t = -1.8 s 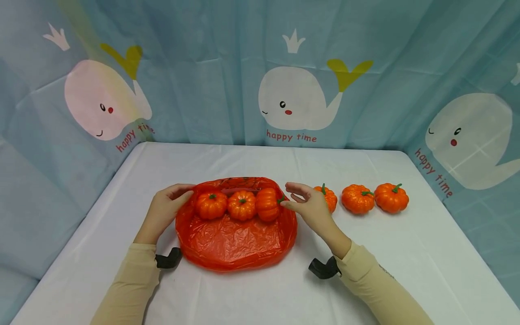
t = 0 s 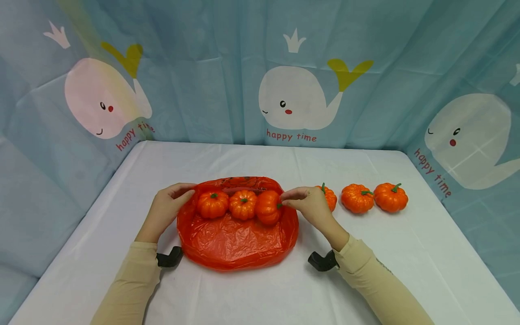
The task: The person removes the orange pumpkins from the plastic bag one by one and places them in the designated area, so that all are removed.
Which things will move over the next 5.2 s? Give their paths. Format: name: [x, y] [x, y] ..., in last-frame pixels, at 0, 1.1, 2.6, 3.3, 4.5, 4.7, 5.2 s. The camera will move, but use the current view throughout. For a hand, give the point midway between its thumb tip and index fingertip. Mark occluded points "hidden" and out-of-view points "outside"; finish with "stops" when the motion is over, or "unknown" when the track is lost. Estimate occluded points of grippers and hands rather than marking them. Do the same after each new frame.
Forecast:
small orange pumpkin: [269, 208] [265, 224] [263, 223] [272, 220] [318, 226] [323, 230] [329, 235]
right hand: [277, 201] [260, 216] [257, 223] [266, 219] [314, 226] [319, 229] [324, 234]

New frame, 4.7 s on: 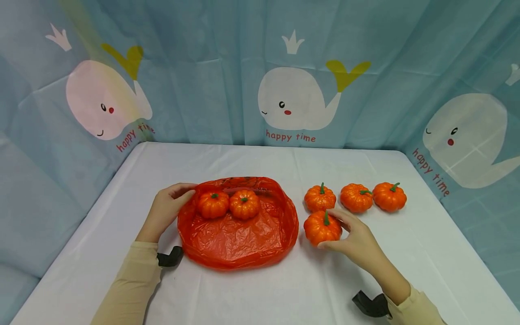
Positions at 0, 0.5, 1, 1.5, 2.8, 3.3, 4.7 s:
small orange pumpkin: [323, 229] [328, 233] [329, 234] stops

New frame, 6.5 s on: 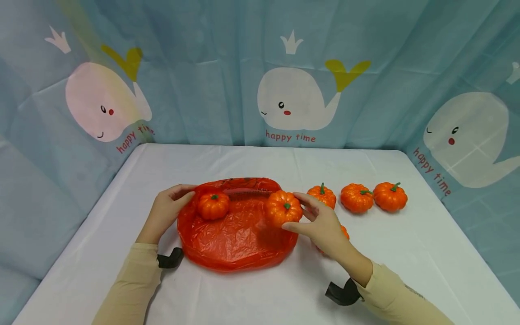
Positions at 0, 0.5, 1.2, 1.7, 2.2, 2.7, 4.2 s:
small orange pumpkin: [284, 209] [302, 215] [339, 217] [356, 220] [370, 224] [371, 225] [373, 233]
right hand: [283, 209] [303, 216] [343, 216] [362, 218] [375, 225] [376, 226] [378, 232]

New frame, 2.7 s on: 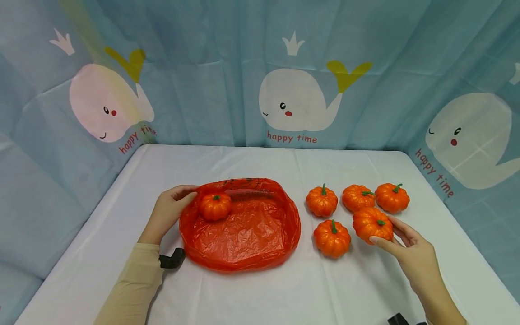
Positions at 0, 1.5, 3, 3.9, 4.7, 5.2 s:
right hand: [378, 227] [380, 234] [383, 224] [298, 204] [236, 197] [220, 203]

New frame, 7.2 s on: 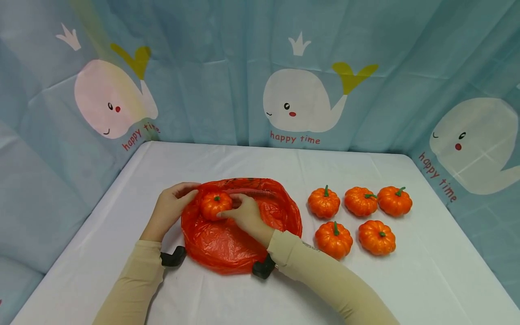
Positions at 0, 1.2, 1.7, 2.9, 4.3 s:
small orange pumpkin: [216, 206] [258, 211] [290, 201] [369, 205] [418, 221]
right hand: [217, 204] [264, 211] [297, 203] [383, 213] [430, 228]

